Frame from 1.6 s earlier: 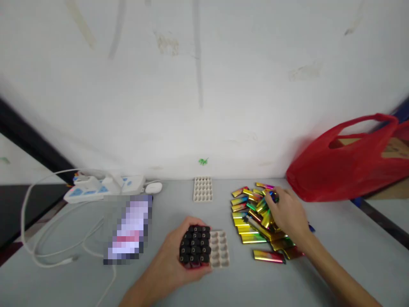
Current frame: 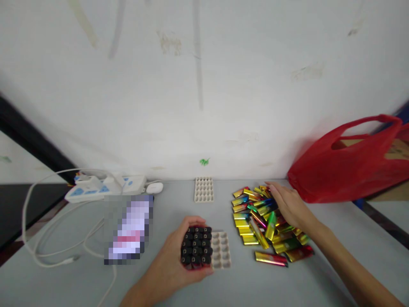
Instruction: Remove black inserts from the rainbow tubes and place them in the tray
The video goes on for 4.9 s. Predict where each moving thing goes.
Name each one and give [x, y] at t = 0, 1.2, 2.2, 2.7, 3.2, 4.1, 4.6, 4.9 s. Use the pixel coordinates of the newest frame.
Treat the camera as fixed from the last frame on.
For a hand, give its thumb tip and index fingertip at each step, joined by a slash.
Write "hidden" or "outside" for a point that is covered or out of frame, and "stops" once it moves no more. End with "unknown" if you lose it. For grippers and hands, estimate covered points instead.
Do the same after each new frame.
white plastic grid tray: [211, 251] hidden [223, 229] [222, 231] [220, 231] [208, 225] [216, 234] [212, 233]
bundle of black-topped rainbow tubes: [196, 246] [188, 247] [231, 209] [232, 212] [231, 213] [241, 212] [273, 203] [291, 198]
pile of rainbow tubes: [268, 225] [278, 222] stops
left hand: [210, 272]/[206, 229] [187, 259]/[196, 232] [237, 224]/[226, 205] [232, 223]/[220, 199] [231, 222]/[216, 202] [214, 207]/[212, 197] [215, 252]/[215, 207] [211, 239]/[214, 202]
right hand: [272, 189]/[264, 185] [179, 261]/[182, 229] [231, 195]/[227, 200] [232, 196]/[230, 200] [232, 196]/[231, 203] [242, 190]/[238, 195] unknown

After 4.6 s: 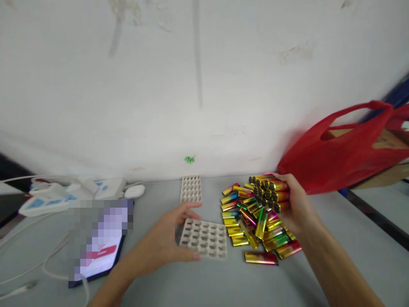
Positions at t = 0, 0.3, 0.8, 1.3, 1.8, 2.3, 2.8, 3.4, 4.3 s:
white plastic grid tray: [203, 239] [198, 239] [195, 240] stops
bundle of black-topped rainbow tubes: [263, 200] [281, 194] [257, 208] [256, 209] [255, 214] [254, 216] [257, 221] hidden hidden
left hand: [201, 261]/[202, 209] [197, 246]/[200, 204] [268, 236]/[257, 185] [260, 225]/[257, 184] [259, 229]/[256, 192] [265, 238]/[257, 195] [271, 242]/[254, 196] [276, 238]/[253, 195] [252, 193]/[244, 181]

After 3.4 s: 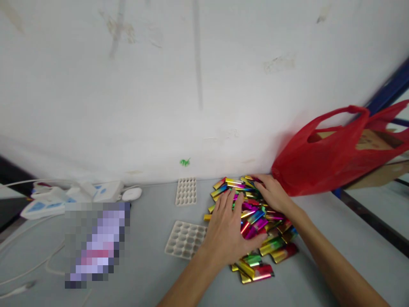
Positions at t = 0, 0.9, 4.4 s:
left hand: [266, 238]/[246, 196] [245, 195]/[238, 183] [222, 224]/[217, 241]
right hand: [256, 182]/[249, 178] [250, 184]/[245, 178] [273, 184]/[270, 184]

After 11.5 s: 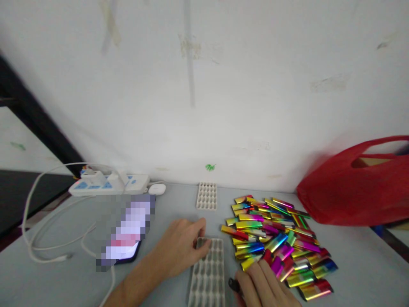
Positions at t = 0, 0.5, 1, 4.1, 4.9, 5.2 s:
white plastic grid tray: [208, 273] [213, 274] [212, 274] [220, 269] [214, 274] [216, 274]
single rainbow tube with black insert: hidden [235, 251] hidden [252, 243] [247, 242] [257, 233]
left hand: [205, 242]/[201, 243] [206, 241]/[202, 243] [209, 241]/[205, 244] [215, 234]/[210, 250] [216, 255]/[207, 247] [217, 256]/[206, 248]

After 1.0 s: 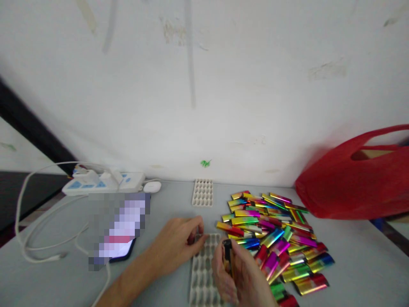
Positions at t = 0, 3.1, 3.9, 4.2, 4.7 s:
white plastic grid tray: [206, 270] [212, 267] [208, 271] [211, 270] [213, 266]
single rainbow tube with black insert: hidden [245, 240] [240, 239] [250, 230] [246, 234]
left hand: [204, 238]/[200, 241] [207, 232]/[203, 248] [211, 252]/[202, 244] stops

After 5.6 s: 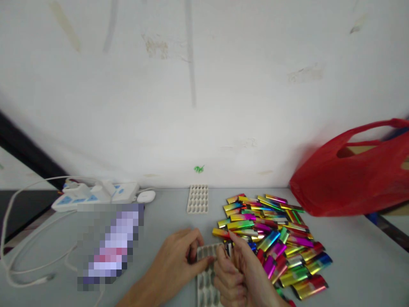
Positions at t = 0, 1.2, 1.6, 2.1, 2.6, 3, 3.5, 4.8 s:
left hand: [209, 257]/[201, 255] [208, 259]/[202, 255] [209, 260]/[202, 255] [209, 260]/[202, 255] [209, 259]/[203, 255] [208, 260]/[204, 254] [209, 271]/[203, 254] [190, 270]/[198, 261]
right hand: [230, 234]/[234, 271] [230, 237]/[235, 276] [229, 240]/[235, 277] [224, 243]/[229, 275] [227, 241]/[231, 274] [228, 239]/[232, 275] [234, 232]/[220, 234] [224, 236]/[215, 233]

